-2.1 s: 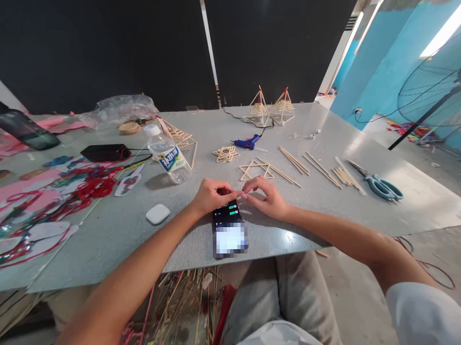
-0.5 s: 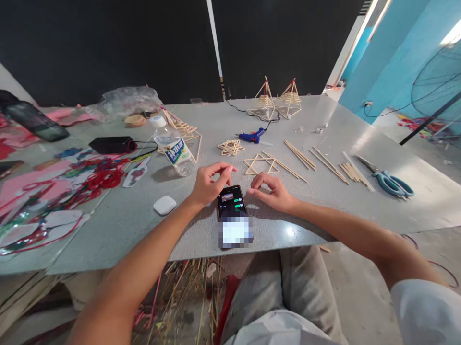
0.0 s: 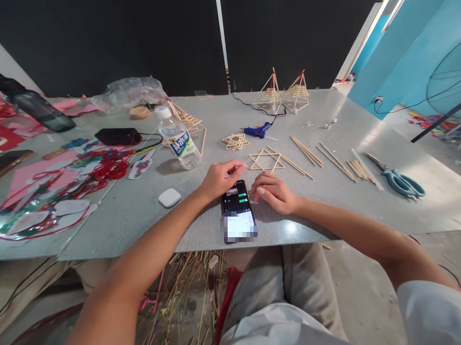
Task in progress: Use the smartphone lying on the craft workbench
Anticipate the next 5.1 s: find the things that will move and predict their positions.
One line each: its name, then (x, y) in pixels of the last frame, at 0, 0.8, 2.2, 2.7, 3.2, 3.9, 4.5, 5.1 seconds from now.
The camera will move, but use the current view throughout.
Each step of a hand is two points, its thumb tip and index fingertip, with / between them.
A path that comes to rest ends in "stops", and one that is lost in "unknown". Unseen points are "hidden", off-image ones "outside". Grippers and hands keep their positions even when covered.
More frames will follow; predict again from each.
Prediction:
left hand: (245, 168)/(246, 169) (239, 165)/(229, 177) (238, 169)/(235, 175) stops
right hand: (261, 192)/(255, 205) (255, 204)/(246, 209) (249, 222)/(234, 212) (249, 224)/(233, 214) (249, 225)/(232, 215) (251, 215)/(236, 208) stops

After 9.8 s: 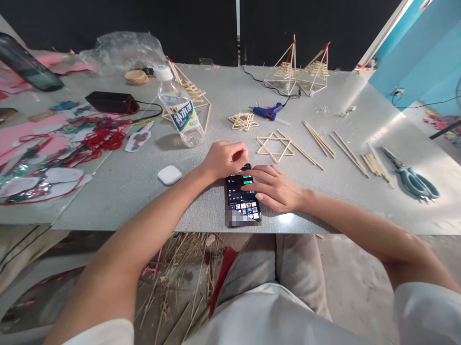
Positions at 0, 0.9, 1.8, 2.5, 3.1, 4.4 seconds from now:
left hand: (245, 154)/(242, 160) (247, 152)/(230, 165) (246, 150)/(226, 161) stops
right hand: (256, 197)/(241, 190) (258, 196)/(241, 190) (266, 219)/(255, 213) (259, 215)/(242, 205) (261, 215)/(247, 207) (254, 198)/(239, 188)

